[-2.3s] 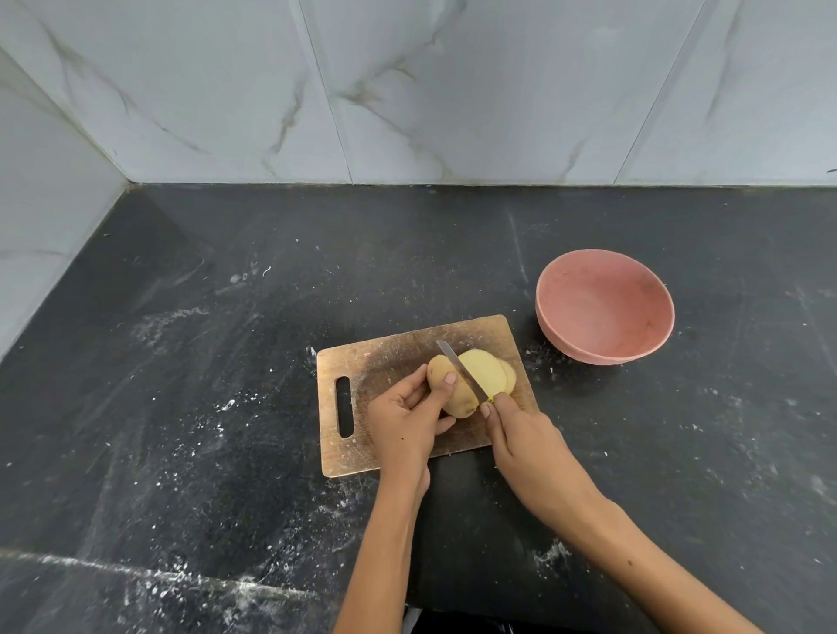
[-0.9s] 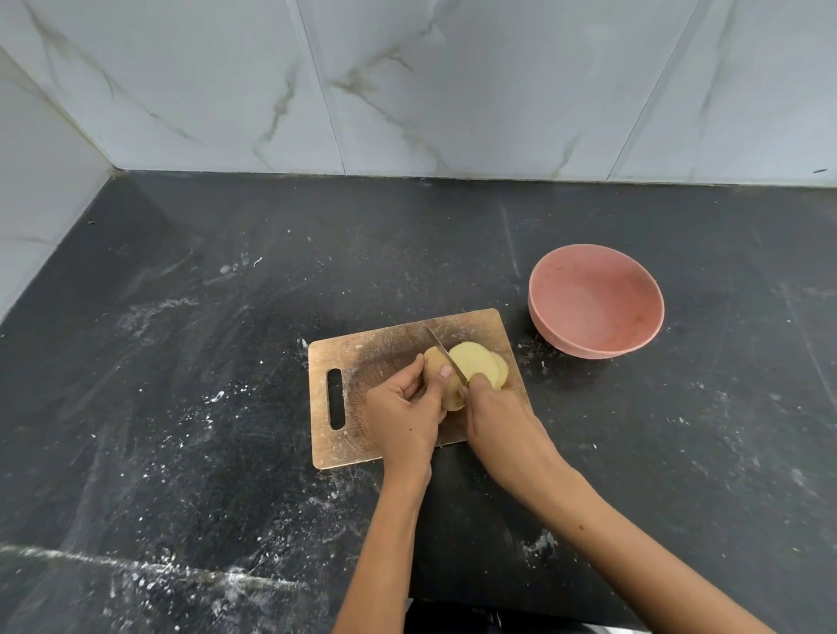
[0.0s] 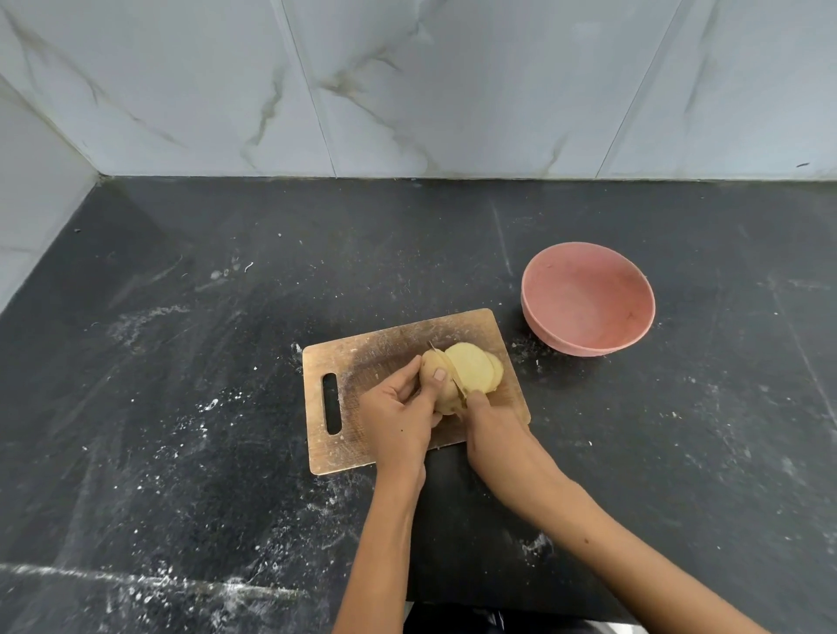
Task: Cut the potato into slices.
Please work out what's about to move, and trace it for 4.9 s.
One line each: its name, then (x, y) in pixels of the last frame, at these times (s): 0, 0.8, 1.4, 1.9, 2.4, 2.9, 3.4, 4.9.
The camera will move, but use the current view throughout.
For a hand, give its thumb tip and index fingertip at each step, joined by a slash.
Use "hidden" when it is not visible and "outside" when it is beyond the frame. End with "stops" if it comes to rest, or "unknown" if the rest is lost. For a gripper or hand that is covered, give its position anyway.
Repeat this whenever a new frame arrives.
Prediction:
small knife with yellow handle: (460, 388) (464, 410) (458, 400) (466, 411) (464, 410) (457, 389) (453, 389) (467, 414)
right hand: (463, 416)/(464, 420) (457, 430)/(467, 439) (449, 411)/(452, 415) (463, 422)/(474, 436) (459, 425)/(471, 450) (459, 394)/(461, 408) (460, 405)/(460, 408) (471, 440)/(482, 463)

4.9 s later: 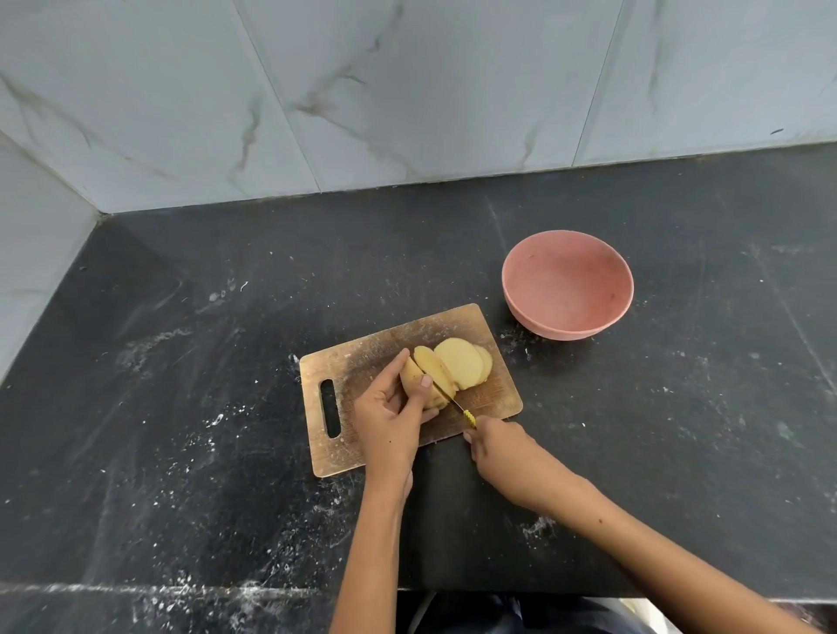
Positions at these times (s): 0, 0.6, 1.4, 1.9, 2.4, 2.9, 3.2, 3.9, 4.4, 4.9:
potato: (428, 376) (411, 380) (409, 383) (408, 393) (400, 406) (396, 402) (396, 402) (396, 395) (397, 381) (399, 382)
small knife with yellow handle: (459, 407) (448, 408) (428, 398) (443, 419) (467, 434) (468, 405) (453, 427) (454, 377) (418, 352) (413, 377)
left hand: (426, 379)/(406, 348) (440, 409)/(397, 357) (431, 416)/(401, 358) (430, 424)/(394, 369) (421, 428)/(382, 385) (420, 425)/(379, 382) (417, 424)/(379, 380) (425, 410)/(387, 361) (423, 400)/(378, 360) (424, 392)/(375, 361)
right hand: (464, 431)/(476, 452) (451, 425)/(465, 445) (436, 417)/(437, 421) (459, 444)/(461, 453) (476, 447)/(489, 478) (473, 421)/(490, 455) (460, 441)/(472, 458) (457, 389)/(462, 406) (424, 363)/(427, 382) (423, 388)/(435, 406)

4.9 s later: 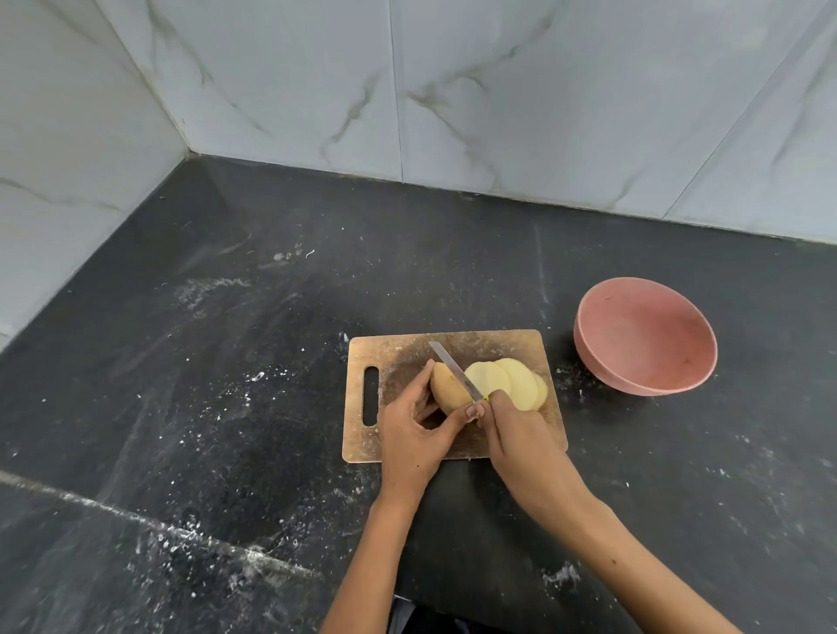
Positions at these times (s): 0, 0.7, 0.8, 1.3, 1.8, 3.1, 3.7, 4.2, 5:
small knife with yellow handle: (471, 388) (478, 402) (474, 398) (483, 400) (483, 400) (472, 419) (470, 413) (469, 418) (476, 415)
left hand: (478, 407)/(429, 361) (474, 415)/(429, 364) (473, 415)/(428, 366) (465, 396)/(437, 365) (467, 395)/(438, 370) (457, 391)/(431, 372) (459, 389)/(433, 368) (456, 388)/(434, 367) (480, 379)/(442, 358)
right hand: (478, 403)/(486, 424) (480, 415)/(493, 436) (471, 406)/(484, 428) (482, 409)/(497, 435) (479, 413)/(486, 434) (474, 439)/(472, 437) (470, 431)/(466, 425) (464, 427)/(466, 429) (472, 428)/(473, 423)

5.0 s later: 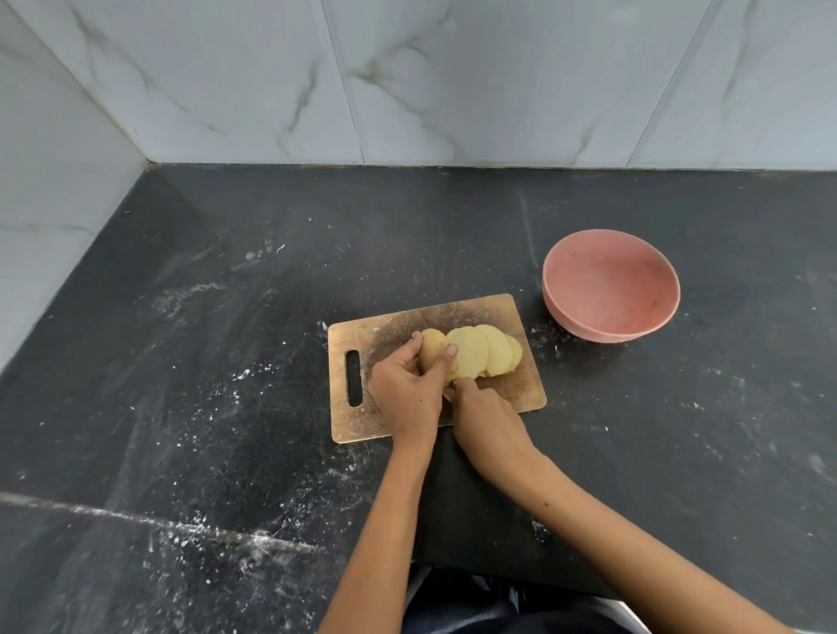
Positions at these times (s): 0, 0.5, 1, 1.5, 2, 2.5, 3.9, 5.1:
potato: (437, 353) (432, 358) (425, 358) (413, 371) (421, 369) (405, 365) (403, 361) (405, 370)
small knife with yellow handle: (456, 383) (451, 389) (442, 386) (441, 383) (452, 374) (458, 384) (425, 379) (462, 422)
left hand: (452, 347)/(415, 332) (441, 353)/(410, 338) (430, 357)/(407, 341) (413, 374)/(394, 353) (437, 398)/(405, 340) (427, 389)/(392, 328) (420, 382)/(394, 331) (426, 390)/(396, 337)
right hand: (453, 395)/(455, 390) (446, 401)/(451, 400) (435, 393)/(441, 403) (439, 392)/(445, 404) (453, 380)/(462, 405) (454, 388)/(461, 402) (426, 394)/(424, 396) (465, 442)/(473, 459)

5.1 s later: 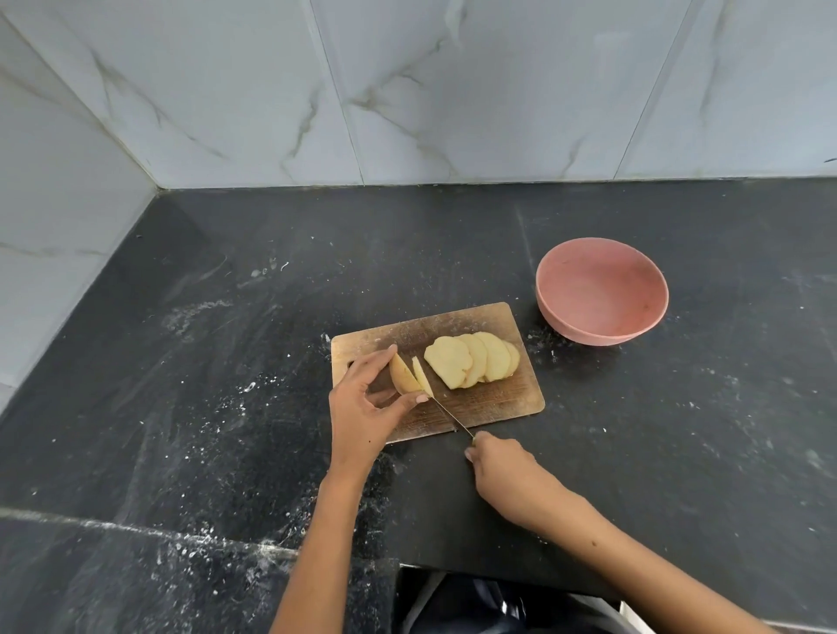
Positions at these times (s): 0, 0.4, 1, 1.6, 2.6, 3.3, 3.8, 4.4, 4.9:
small knife with yellow handle: (462, 426) (474, 395) (431, 375) (419, 375) (413, 374) (419, 378) (421, 368) (420, 394) (431, 393)
left hand: (426, 395)/(396, 345) (428, 395)/(398, 347) (432, 392)/(393, 349) (427, 397)/(386, 355) (420, 396)/(386, 360) (421, 394)/(386, 358) (423, 399)/(391, 357) (402, 375)/(389, 363) (407, 369)/(396, 356)
right hand: (465, 446)/(474, 462) (473, 403)/(483, 434) (435, 386)/(450, 412) (423, 388)/(435, 409) (414, 382)/(424, 398) (416, 386)/(426, 401) (418, 379)/(427, 397) (415, 404)/(424, 421) (426, 405)/(435, 416)

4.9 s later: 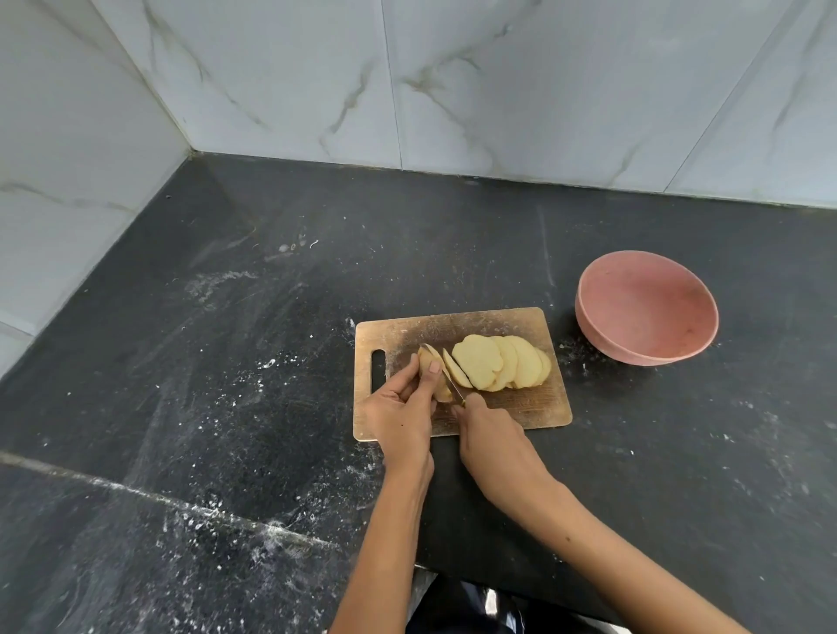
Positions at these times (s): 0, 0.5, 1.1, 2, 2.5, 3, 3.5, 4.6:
small knife with yellow handle: (458, 393) (452, 394) (445, 394) (448, 402) (451, 412) (455, 416) (457, 414) (460, 376)
left hand: (436, 366)/(425, 351) (433, 366)/(420, 355) (432, 367)/(419, 354) (435, 368)/(426, 354) (440, 371)/(420, 357) (441, 371)/(426, 356) (432, 375)/(416, 364) (436, 393)/(429, 347)
right hand: (451, 406)/(459, 417) (445, 406)/(452, 415) (436, 403)/(440, 410) (446, 416)/(448, 412) (449, 421)/(455, 430) (451, 425)/(459, 430) (455, 425)/(458, 452) (455, 399)/(447, 404)

